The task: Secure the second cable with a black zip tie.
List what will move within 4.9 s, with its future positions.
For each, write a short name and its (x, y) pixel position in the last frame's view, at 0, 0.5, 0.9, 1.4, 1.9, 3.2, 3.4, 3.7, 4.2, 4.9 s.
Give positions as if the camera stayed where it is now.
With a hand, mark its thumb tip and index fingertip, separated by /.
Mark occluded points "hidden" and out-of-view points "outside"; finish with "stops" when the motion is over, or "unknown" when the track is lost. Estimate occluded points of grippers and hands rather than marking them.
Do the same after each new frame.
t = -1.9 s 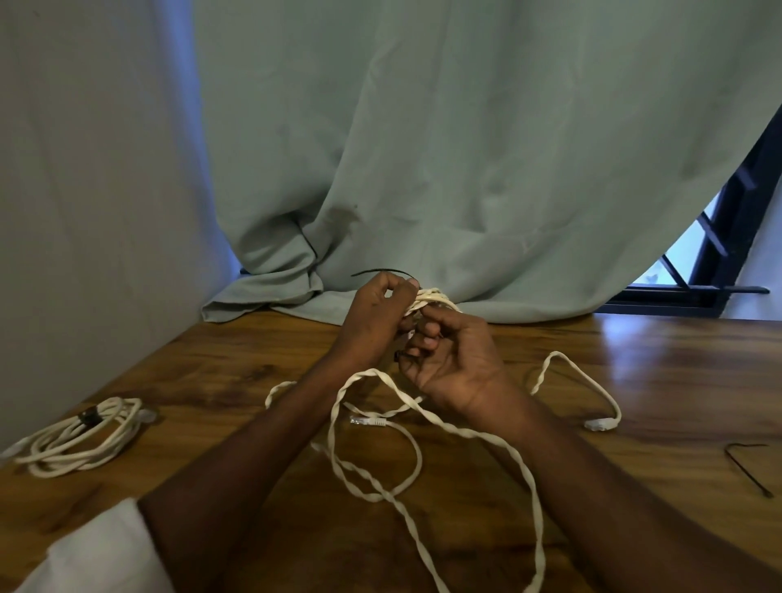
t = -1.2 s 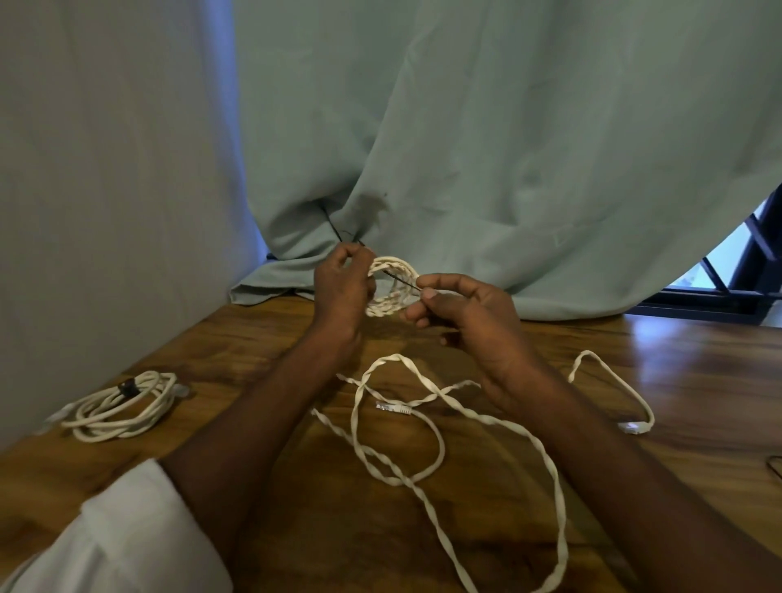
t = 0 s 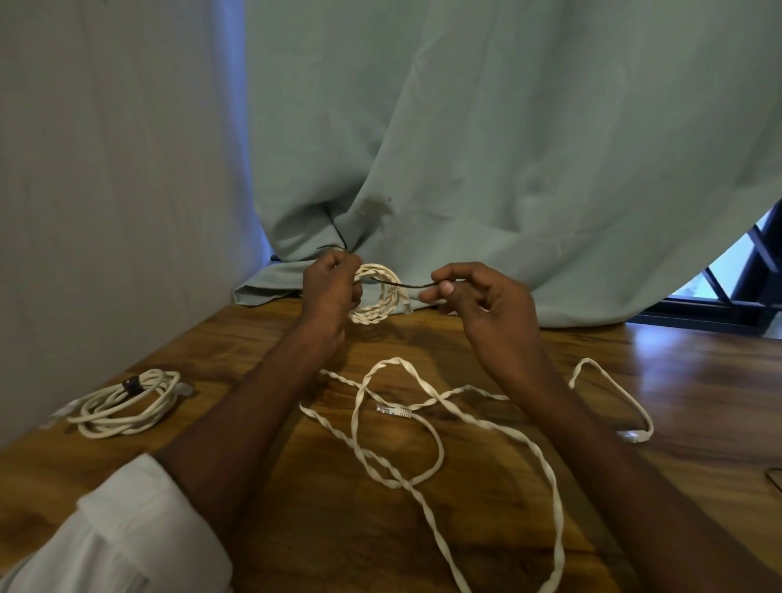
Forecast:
coiled twisted white cable: (373, 293) (380, 294) (386, 304) (394, 313) (416, 318) (417, 328) (420, 331) (427, 337) (420, 340) (407, 309)
black zip tie: (391, 284) (393, 281) (392, 291) (405, 309) (446, 346) (450, 353) (453, 358) (446, 325) (459, 289) (424, 307)
left hand: (357, 261)/(359, 269) (370, 261)/(378, 262) (375, 267)/(385, 262) (389, 272)/(400, 267) (437, 283)/(443, 282) (439, 298)/(447, 296) (442, 300)/(450, 298) (451, 289)/(456, 287) (437, 298)/(444, 300) (397, 255)/(406, 278)
right hand: (449, 284)/(439, 274) (444, 281)/(442, 281) (438, 282)/(436, 285) (438, 293)/(430, 296) (469, 284)/(469, 281) (463, 290)/(467, 282) (469, 287)/(463, 287) (467, 286)/(457, 288) (533, 240)/(530, 246) (445, 310)/(433, 318)

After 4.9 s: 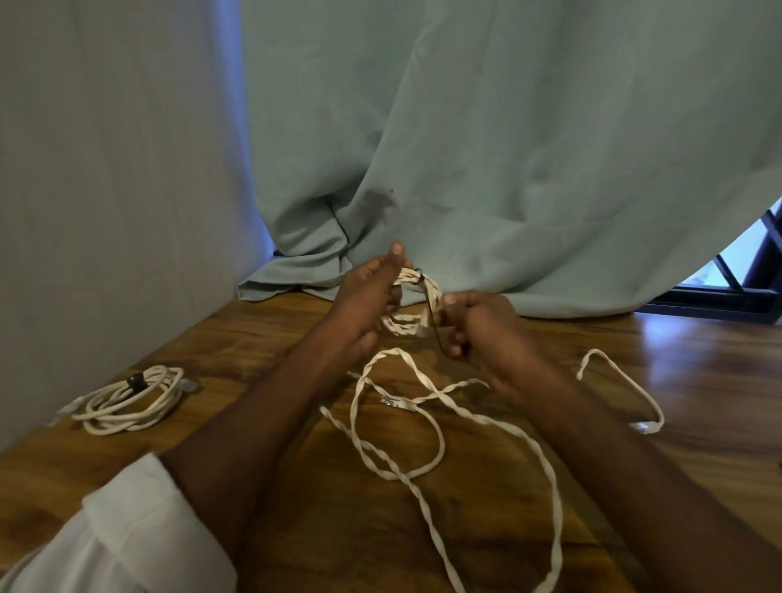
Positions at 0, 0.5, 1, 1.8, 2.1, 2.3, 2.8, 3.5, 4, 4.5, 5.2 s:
coiled twisted white cable: (411, 302) (428, 293) (427, 295) (420, 297) (422, 302) (426, 310) (432, 307) (463, 329) (466, 328) (447, 304) (435, 303)
black zip tie: (428, 300) (440, 270) (431, 276) (424, 281) (433, 282) (427, 294) (446, 285) (477, 298) (469, 293) (440, 282) (444, 287)
left hand: (400, 247)/(409, 271) (425, 251)/(424, 271) (416, 257)/(425, 262) (414, 257)/(422, 267) (418, 256)/(424, 271) (423, 263)/(434, 276) (431, 262)/(436, 273) (471, 285)/(462, 286) (468, 305)/(482, 283) (432, 284)/(439, 269) (438, 277)/(441, 276)
right hand: (449, 303)/(437, 311) (453, 297)/(449, 287) (441, 303)/(437, 311) (436, 303)/(432, 305) (446, 286)/(443, 292) (433, 312)/(431, 313) (458, 279)/(457, 295) (483, 307)/(477, 301) (485, 305)/(474, 298) (460, 272)/(461, 271) (459, 294)/(451, 260)

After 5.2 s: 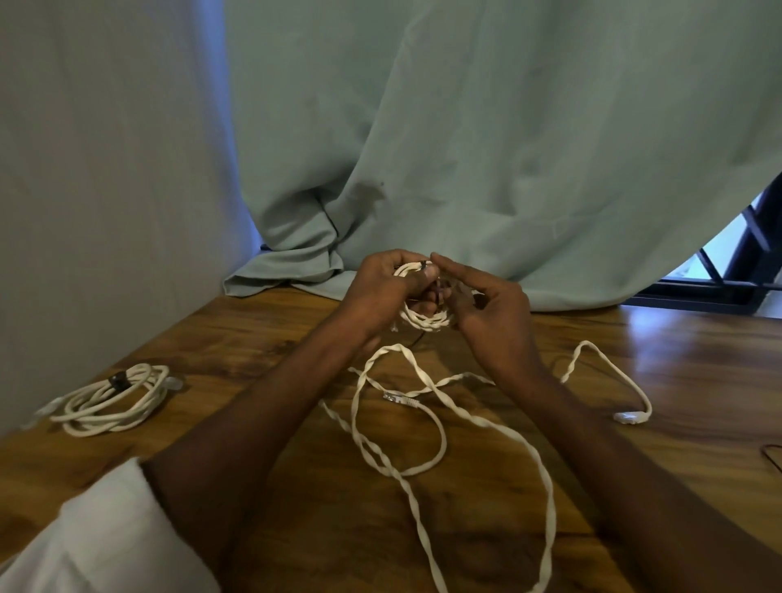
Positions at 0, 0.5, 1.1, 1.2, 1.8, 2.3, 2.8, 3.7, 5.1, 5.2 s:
coiled twisted white cable: (426, 297) (422, 294) (418, 301) (420, 307) (442, 330) (462, 329) (439, 298) (427, 316) (442, 332) (445, 330)
black zip tie: (435, 281) (424, 275) (429, 298) (421, 288) (456, 296) (472, 295) (435, 267) (431, 290) (449, 291) (452, 293)
left hand: (429, 271)/(432, 270) (415, 274)/(427, 267) (416, 286)/(423, 280) (414, 287)/(419, 280) (444, 312)/(443, 297) (457, 307)/(475, 286) (418, 282)/(433, 259) (430, 296)/(428, 287) (436, 297)/(438, 297) (436, 291)/(440, 294)
right hand: (451, 288)/(442, 254) (448, 294)/(440, 264) (438, 292)/(424, 281) (442, 289)/(429, 281) (470, 277)/(457, 272) (468, 295)/(466, 295) (440, 273)/(453, 252) (440, 297)/(447, 280) (452, 290)/(445, 286) (450, 287)/(451, 284)

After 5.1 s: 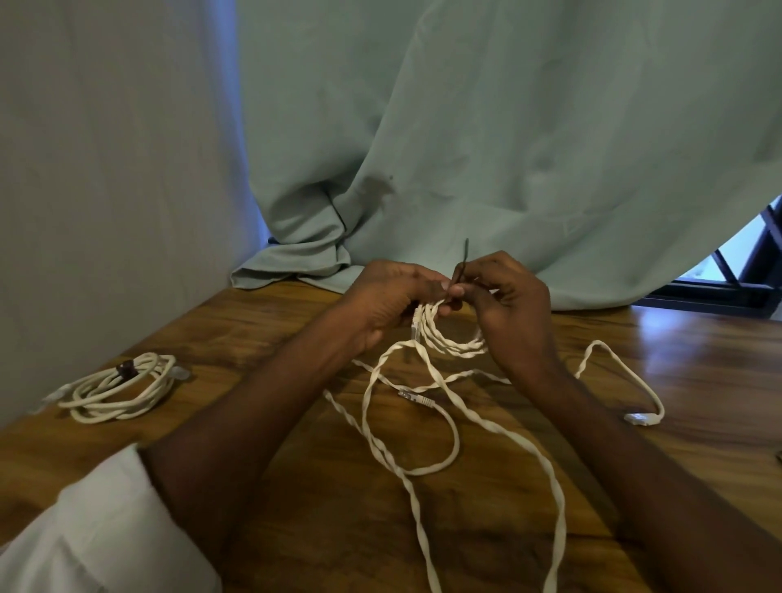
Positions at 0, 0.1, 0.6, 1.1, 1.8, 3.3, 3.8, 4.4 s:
coiled twisted white cable: (450, 328) (452, 326) (451, 336) (471, 336) (447, 304) (466, 306) (465, 293) (468, 296)
black zip tie: (457, 286) (460, 288) (462, 295) (477, 296) (435, 278) (453, 283) (447, 277) (448, 277)
left hand: (444, 293)/(446, 292) (444, 286)/(448, 290) (451, 312)/(457, 277) (469, 309)/(476, 281) (433, 288)/(427, 277) (445, 297)/(442, 288) (442, 288)/(441, 280) (444, 290)/(442, 281)
right hand: (460, 285)/(454, 281) (459, 283)/(459, 279) (462, 290)/(457, 290) (480, 301)/(468, 292) (453, 294)/(454, 268) (463, 274)/(475, 257) (464, 275)/(478, 264) (470, 279)/(473, 268)

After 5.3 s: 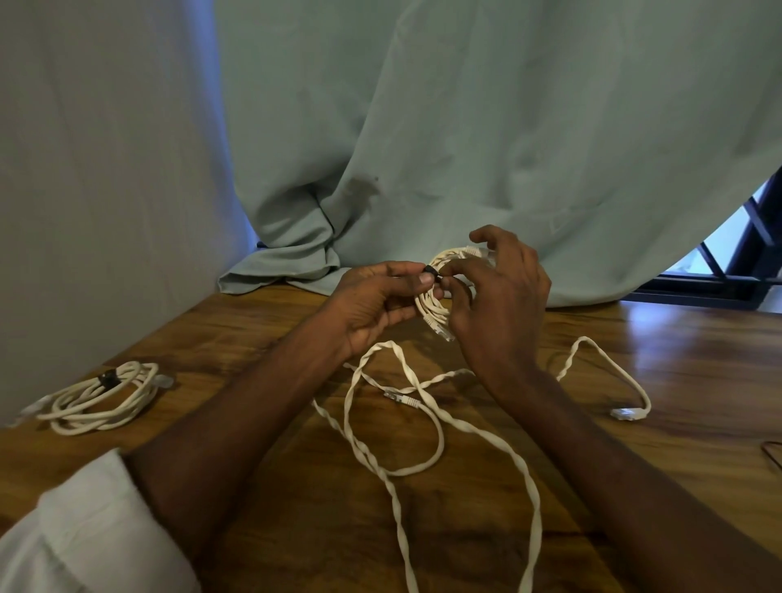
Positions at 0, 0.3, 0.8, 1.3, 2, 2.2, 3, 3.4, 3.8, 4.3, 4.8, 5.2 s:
coiled twisted white cable: (452, 290) (454, 298) (449, 308) (444, 300) (445, 307) (444, 307) (442, 310) (442, 297) stops
right hand: (453, 283)/(452, 271) (461, 280)/(462, 270) (454, 297)/(457, 276) (452, 283)/(459, 267) (446, 285)/(454, 276) (440, 287)/(451, 279) (442, 293)/(447, 282) (437, 285)/(447, 264) (449, 278)/(451, 266) stops

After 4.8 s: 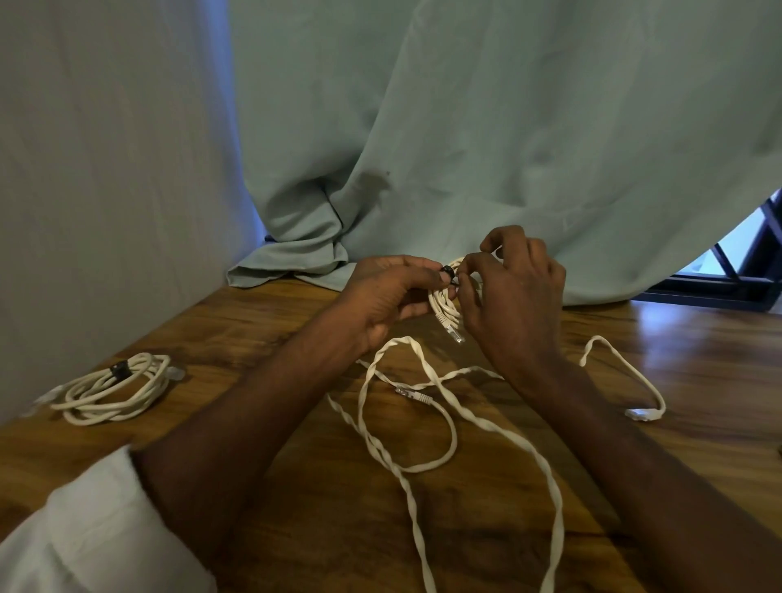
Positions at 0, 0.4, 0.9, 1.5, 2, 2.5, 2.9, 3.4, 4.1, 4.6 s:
right hand: (469, 275)/(475, 266) (467, 276)/(475, 269) (465, 278)/(471, 271) (469, 277)/(472, 273) (462, 281)/(456, 268) (471, 276)/(466, 267) (469, 272)/(462, 264) stops

